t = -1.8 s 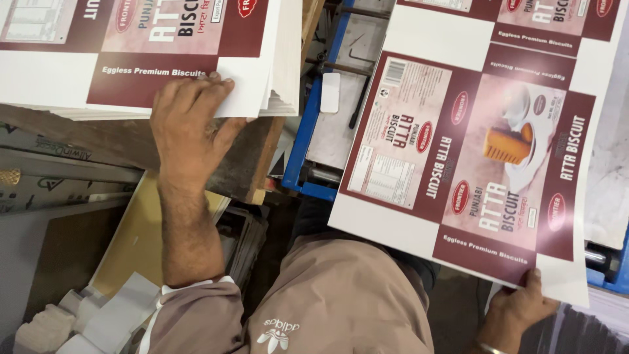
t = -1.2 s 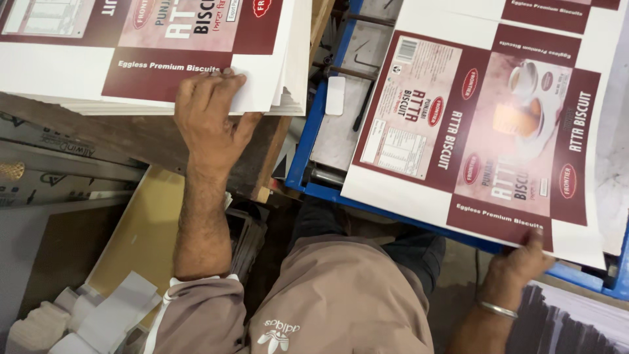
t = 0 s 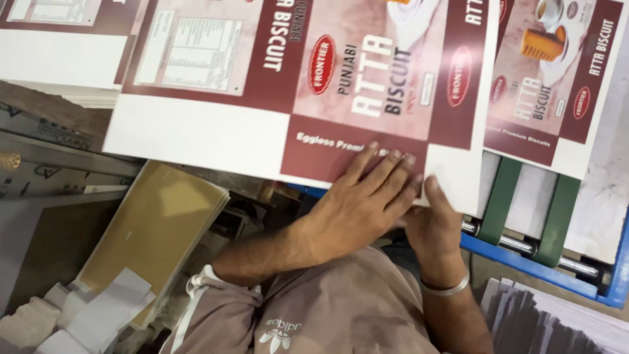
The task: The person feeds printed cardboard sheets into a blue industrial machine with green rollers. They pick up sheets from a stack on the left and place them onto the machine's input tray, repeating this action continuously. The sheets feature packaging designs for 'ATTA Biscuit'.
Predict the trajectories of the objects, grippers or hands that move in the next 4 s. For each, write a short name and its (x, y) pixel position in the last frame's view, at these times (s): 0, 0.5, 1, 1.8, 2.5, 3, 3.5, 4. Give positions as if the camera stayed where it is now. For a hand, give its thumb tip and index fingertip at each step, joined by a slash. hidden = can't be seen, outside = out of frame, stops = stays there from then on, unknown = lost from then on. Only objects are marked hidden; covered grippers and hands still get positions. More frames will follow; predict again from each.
printed biscuit carton sheet: (305, 64) (473, 111) (483, 157) (487, 133) (549, 61) stops
printed biscuit carton sheet: (64, 34) (64, 34) (64, 34) (151, 21) (160, 17) (379, 69) (494, 136) (472, 159)
printed biscuit carton sheet: hidden hidden hidden hidden hidden (111, 23) (111, 23) outside
left hand: (395, 216)/(408, 172) (274, 106)/(263, 68) (257, 107)/(260, 76) (253, 105)/(257, 80) (255, 93)/(257, 76) (342, 192)/(336, 142) (256, 92)/(259, 73) (236, 78)/(227, 43)
right hand: (435, 179)/(432, 160) (550, 226)/(565, 221) (540, 275)/(552, 268) (535, 231)/(536, 228) (456, 201)/(445, 186) (490, 184)/(495, 170) (551, 242)/(564, 240) (534, 270)/(549, 258)

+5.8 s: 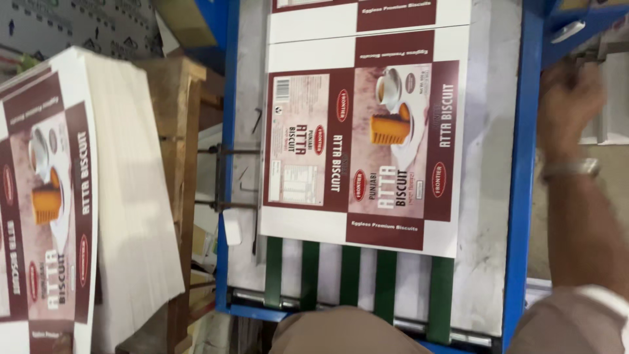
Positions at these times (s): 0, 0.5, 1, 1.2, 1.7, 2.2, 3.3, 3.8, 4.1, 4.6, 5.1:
printed biscuit carton sheet: (34, 211) (29, 213) (24, 215) (12, 247) (242, 252) (360, 225) (255, 320) (255, 320) (255, 320) (255, 320) hidden
printed biscuit carton sheet: hidden hidden hidden hidden outside outside outside (328, 341) outside outside outside

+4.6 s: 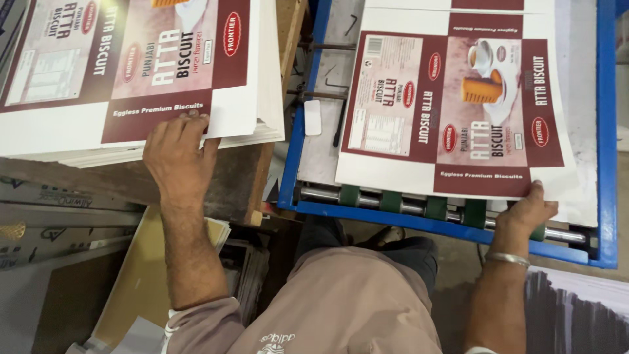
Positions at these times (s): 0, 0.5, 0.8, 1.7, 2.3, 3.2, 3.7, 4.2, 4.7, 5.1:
printed biscuit carton sheet: (452, 106) (458, 60) (458, 60) (458, 60) (458, 60) hidden hidden hidden hidden hidden
printed biscuit carton sheet: (123, 54) (113, 43) (212, 64) (450, 148) (445, 112) (436, 10) (436, 10) (436, 10) (436, 10) hidden
printed biscuit carton sheet: hidden (110, 59) (110, 59) (110, 59) (110, 59) (176, 72) (352, 80) (437, 136) (437, 116) (441, 83)
printed biscuit carton sheet: hidden hidden hidden hidden hidden (95, 60) (95, 60) (95, 60) (108, 56) (116, 52)
left hand: (215, 133)/(206, 120) (168, 106)/(171, 92) (320, 165)/(323, 149) (207, 125)/(206, 104) (205, 138)/(205, 118) (287, 163)/(287, 136) (259, 160)/(238, 123) (204, 122)/(202, 102) (212, 127)/(204, 107) (223, 143)/(210, 114)
right hand: (535, 182)/(541, 179) (462, 187)/(455, 182) (395, 181)/(385, 161) (540, 237)/(551, 228) (528, 193)/(533, 186) (397, 184)/(384, 160) (480, 165)/(491, 154) (535, 236)/(543, 228) (541, 204)/(551, 203) (505, 180)/(500, 179)

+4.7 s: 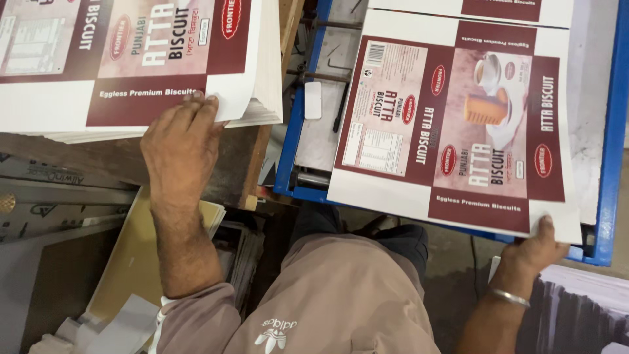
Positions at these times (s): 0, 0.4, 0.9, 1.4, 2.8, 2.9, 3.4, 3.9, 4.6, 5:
printed biscuit carton sheet: (454, 123) (464, 90) (484, 48) (484, 48) hidden hidden hidden hidden hidden hidden
printed biscuit carton sheet: (113, 41) (122, 37) (80, 27) (293, 82) (459, 99) (463, 92) (493, 46) (493, 46) (493, 46) hidden
printed biscuit carton sheet: hidden hidden (189, 56) (189, 56) (189, 56) (121, 31) (223, 54) (373, 79) (457, 144) (462, 112)
left hand: (220, 121)/(212, 99) (230, 138)/(218, 106) (134, 73)/(139, 63) (347, 216)/(344, 175) (214, 126)/(207, 101) (211, 131)/(205, 101) (319, 167)/(325, 134) (275, 171)/(252, 122) (225, 103)/(215, 84) (227, 110)/(221, 94)
right hand: (548, 218)/(558, 217) (514, 191)/(509, 188) (451, 182)/(442, 172) (436, 165)/(439, 150) (498, 194)/(496, 188) (476, 196)/(471, 191) (390, 190)/(378, 161) (503, 163)/(516, 148) (542, 252)/(553, 240) (555, 216)/(560, 210)

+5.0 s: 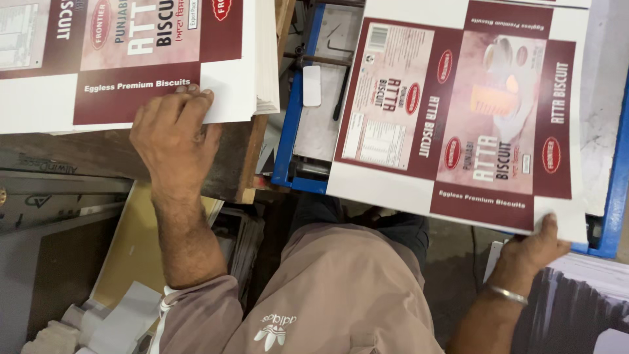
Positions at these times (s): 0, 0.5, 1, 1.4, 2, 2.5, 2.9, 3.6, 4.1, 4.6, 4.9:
printed biscuit carton sheet: (457, 113) (471, 79) outside outside outside outside hidden hidden hidden hidden hidden
printed biscuit carton sheet: (103, 39) (116, 40) (213, 10) (355, 65) (466, 130) (459, 119) (462, 81) (478, 14) stops
printed biscuit carton sheet: hidden hidden hidden (115, 43) (115, 43) (115, 43) (115, 43) (230, 83) (428, 81) (450, 134) (455, 122)
left hand: (215, 116)/(208, 101) (222, 130)/(213, 97) (217, 102)/(205, 100) (338, 205)/(336, 165) (216, 111)/(217, 98) (214, 115)/(218, 106) (222, 131)/(219, 104) (361, 189)/(355, 144) (252, 122)/(232, 85) (221, 111)/(220, 94) (217, 114)/(218, 98)
right hand: (552, 216)/(557, 210) (515, 187)/(506, 182) (441, 180)/(429, 163) (447, 159)/(450, 145) (550, 236)/(562, 227) (552, 222)/(559, 216) (500, 187)/(494, 183) (405, 173)/(395, 148) (525, 177)/(536, 169) (540, 244)/(551, 231) (543, 227)/(555, 218)

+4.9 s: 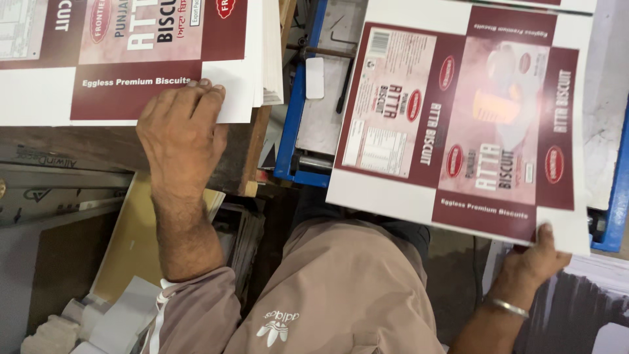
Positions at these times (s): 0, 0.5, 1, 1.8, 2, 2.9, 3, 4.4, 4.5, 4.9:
printed biscuit carton sheet: (462, 120) (463, 77) (551, 6) (551, 6) (551, 6) hidden hidden hidden hidden hidden
printed biscuit carton sheet: (103, 39) (103, 39) (134, 45) (436, 77) (464, 101) (471, 92) (536, 52) stops
printed biscuit carton sheet: hidden hidden hidden (96, 30) (96, 30) (96, 30) outside outside outside (362, 63)
left hand: (217, 109)/(218, 93) (223, 120)/(218, 89) (242, 110)/(244, 82) (242, 109)/(223, 69) (214, 93)/(214, 64) (222, 119)/(220, 85) (220, 129)/(217, 88) unknown
right hand: (546, 227)/(558, 218) (496, 184)/(488, 178) (437, 172)/(423, 156) (543, 188)/(556, 175) (552, 210)/(564, 198) (520, 188)/(519, 181) (457, 201)/(448, 200) (394, 233)/(399, 226) (385, 217)/(385, 193) (472, 145)/(472, 139)

